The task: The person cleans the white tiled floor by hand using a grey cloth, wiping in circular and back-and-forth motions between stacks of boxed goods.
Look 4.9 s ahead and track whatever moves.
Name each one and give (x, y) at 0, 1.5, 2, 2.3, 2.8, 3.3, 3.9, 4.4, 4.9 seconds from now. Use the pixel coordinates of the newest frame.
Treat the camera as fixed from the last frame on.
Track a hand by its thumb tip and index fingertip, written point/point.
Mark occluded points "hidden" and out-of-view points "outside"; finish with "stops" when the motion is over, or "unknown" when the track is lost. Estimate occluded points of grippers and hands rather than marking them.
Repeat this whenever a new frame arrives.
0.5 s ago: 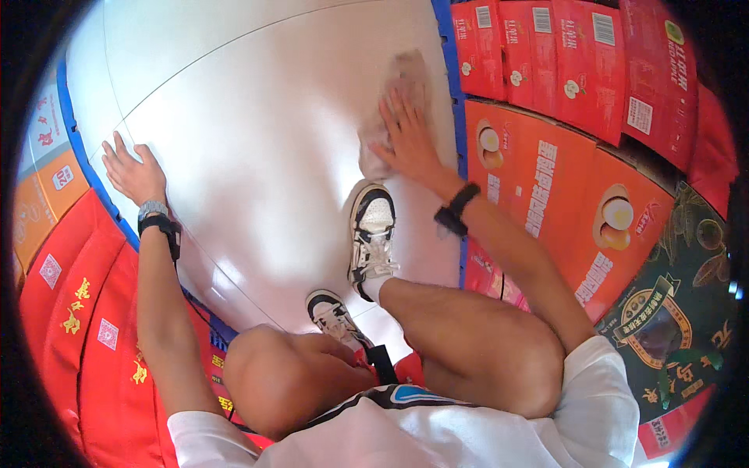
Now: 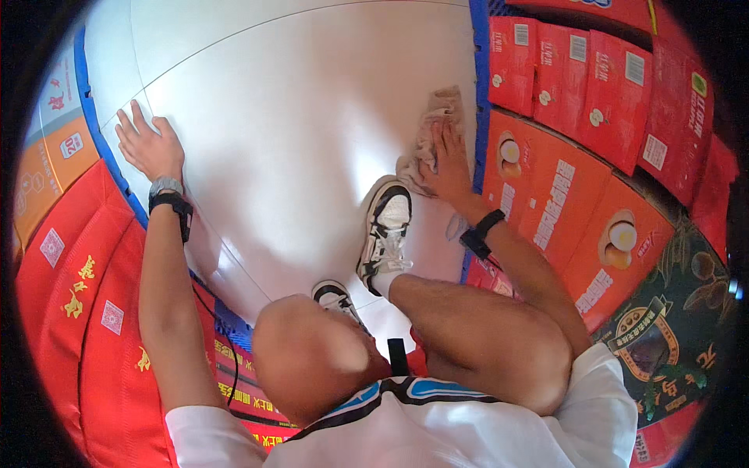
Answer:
grey cloth: (434, 140) (347, 79) (218, 123) (173, 158) (269, 178) (142, 141) (183, 156) (151, 113) (266, 226)
left hand: (156, 114)/(134, 97) (143, 117)/(124, 101) (142, 116)/(126, 102) (203, 136)/(178, 115) (312, 214)/(307, 169) (153, 126)/(120, 113) (188, 168)/(172, 138) (155, 113)/(130, 104) (274, 237)/(249, 213)
right hand: (419, 159)/(436, 120) (342, 105)/(323, 87) (242, 132)/(221, 78) (282, 87)/(260, 56) (314, 74)/(279, 60) (297, 85)/(261, 73) (312, 81)/(278, 67) (312, 75)/(283, 56) (397, 107)/(403, 76)

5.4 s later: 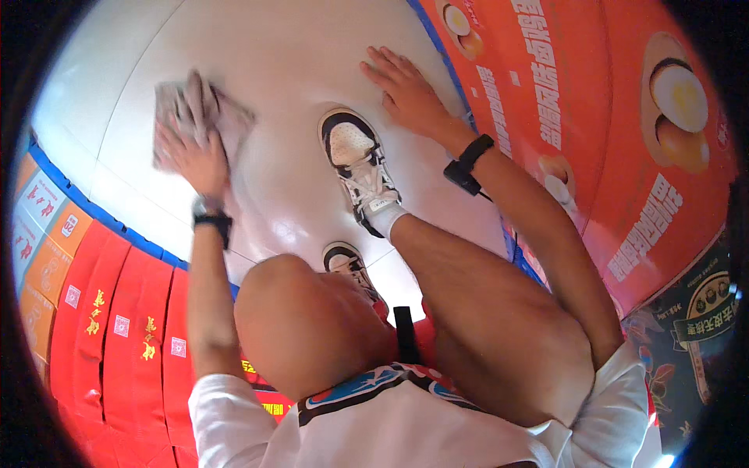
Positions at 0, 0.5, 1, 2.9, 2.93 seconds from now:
grey cloth: (201, 124) (198, 48) (257, 109) (424, 104) (417, 114)
left hand: (216, 123)/(172, 112) (205, 35)/(164, 32) (231, 135)/(206, 107) (156, 174)/(132, 173) (156, 176)/(131, 175)
right hand: (385, 92)/(361, 63) (386, 87)/(356, 63) (302, 113)/(272, 80) (395, 123)/(385, 84) (396, 129)/(386, 91)

